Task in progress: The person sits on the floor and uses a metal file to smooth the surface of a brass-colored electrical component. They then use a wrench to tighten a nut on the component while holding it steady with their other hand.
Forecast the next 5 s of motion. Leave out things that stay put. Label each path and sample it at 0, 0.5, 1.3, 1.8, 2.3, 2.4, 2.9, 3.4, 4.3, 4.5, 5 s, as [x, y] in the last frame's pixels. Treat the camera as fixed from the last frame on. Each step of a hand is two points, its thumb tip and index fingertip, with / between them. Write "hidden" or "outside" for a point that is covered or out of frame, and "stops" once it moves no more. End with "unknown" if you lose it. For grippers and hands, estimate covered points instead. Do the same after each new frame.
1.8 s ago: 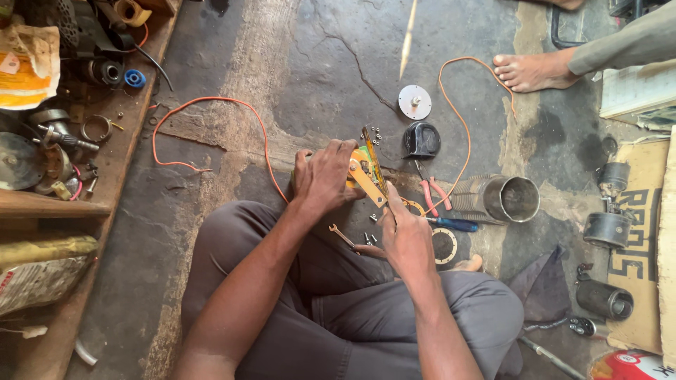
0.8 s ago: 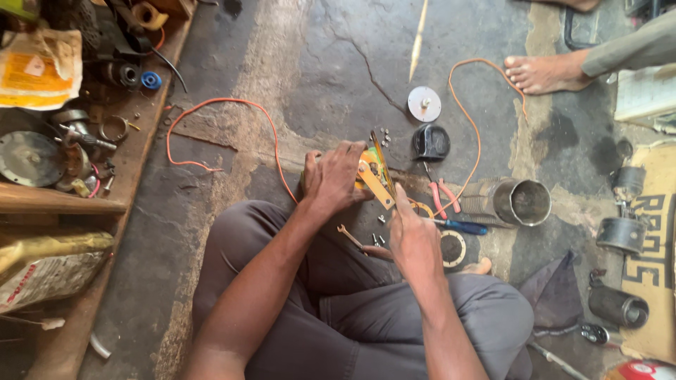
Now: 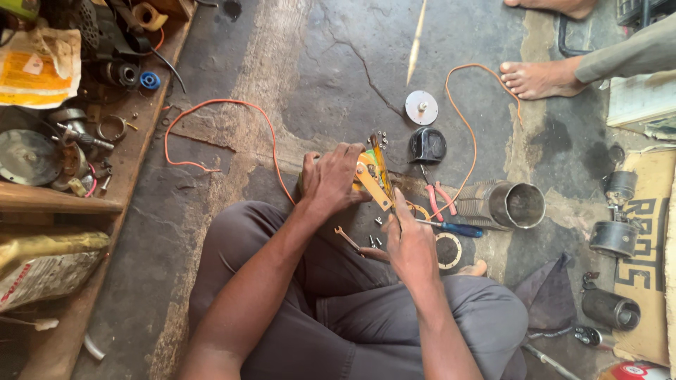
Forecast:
yellow hacksaw blade used as a file: [389, 190] [390, 191] [391, 197] [392, 198] [392, 198] [391, 196] [399, 201] [393, 195] [388, 181] stops

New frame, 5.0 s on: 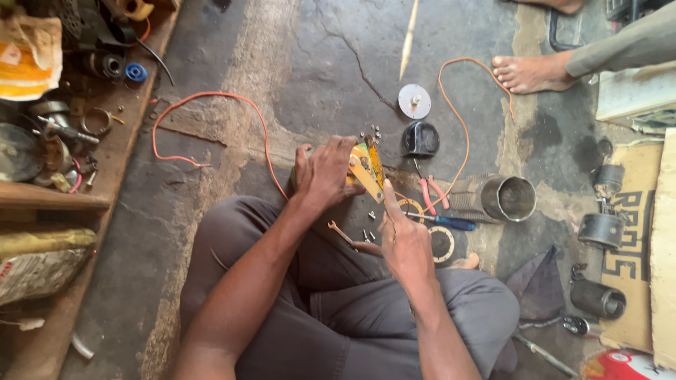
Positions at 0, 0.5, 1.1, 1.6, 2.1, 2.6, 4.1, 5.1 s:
right hand: [390, 222]/[392, 183] [386, 222]/[390, 182] [384, 213]/[388, 176] [390, 216]/[390, 176] [386, 210]/[386, 171] stops

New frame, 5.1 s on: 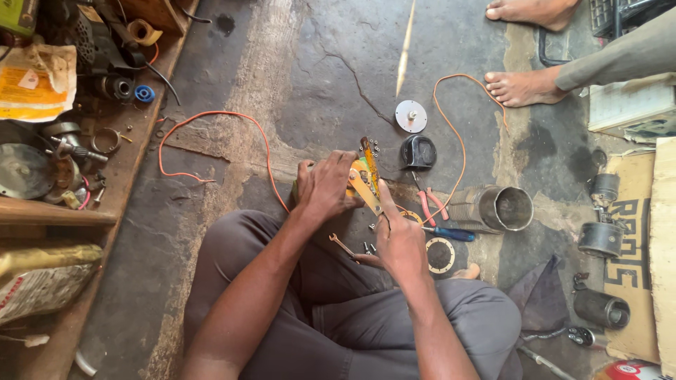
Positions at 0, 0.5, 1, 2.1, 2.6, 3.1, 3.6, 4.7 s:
yellow hacksaw blade used as a file: [377, 188] [378, 188] [376, 186] [377, 188] [388, 197] [404, 209] [382, 191] [373, 179]
left hand: [365, 202]/[353, 153] [367, 203]/[354, 153] [366, 201]/[354, 153] [365, 202]/[354, 154] [366, 201]/[355, 154] [366, 194]/[359, 148] [366, 196]/[353, 154] [352, 197]/[356, 157]
right hand: [384, 220]/[385, 182] [386, 228]/[387, 190] [384, 222]/[385, 183] [383, 219]/[383, 179] [391, 222]/[394, 184] [398, 216]/[414, 179] [388, 215]/[390, 177] [387, 213]/[382, 176]

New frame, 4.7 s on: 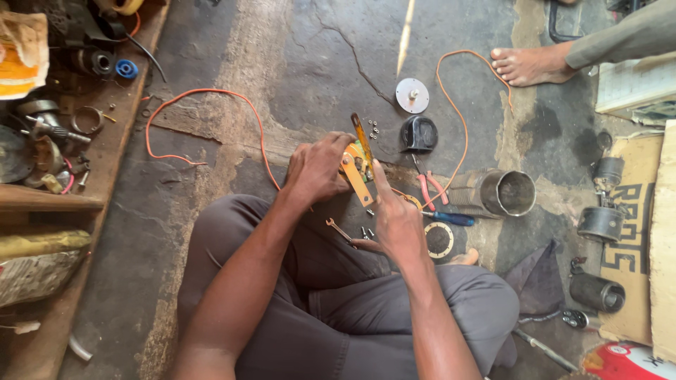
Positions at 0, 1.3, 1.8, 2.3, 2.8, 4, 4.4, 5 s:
yellow hacksaw blade used as a file: [370, 161] [374, 165] [371, 162] [369, 163] [384, 176] [380, 180] [375, 179] [376, 171]
left hand: [347, 180]/[351, 137] [352, 181]/[351, 138] [351, 180]/[352, 138] [353, 181]/[351, 138] [355, 186]/[351, 137] [362, 188]/[350, 135] stops

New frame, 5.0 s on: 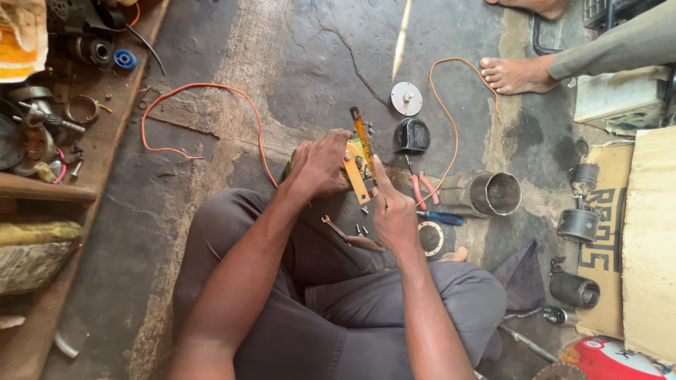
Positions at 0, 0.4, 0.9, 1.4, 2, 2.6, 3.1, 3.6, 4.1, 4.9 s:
yellow hacksaw blade used as a file: [371, 165] [404, 185] [401, 202] [376, 227] [361, 204] [384, 202] [368, 203] [390, 213] [409, 219] [353, 181]
brass-colored electrical component with bracket: [350, 157] [346, 155] [346, 157] [348, 152] [342, 152] [344, 151] [343, 156] [347, 156] [351, 161] [276, 157]
left hand: [355, 182]/[345, 134] [359, 176]/[345, 131] [357, 177]/[345, 130] [361, 171]/[345, 132] [359, 171]/[340, 127] [363, 176]/[341, 126] [359, 176]/[346, 129] [356, 180]/[345, 131] [356, 190]/[353, 131] [278, 161]/[276, 145]
right hand: [378, 192]/[380, 157] [397, 195]/[416, 156] [395, 200]/[418, 165] [370, 222]/[385, 189] [355, 222]/[371, 193] [374, 208]/[378, 189] [362, 208]/[363, 189] [385, 209]/[388, 189] [404, 225]/[409, 192] [349, 198]/[351, 180]

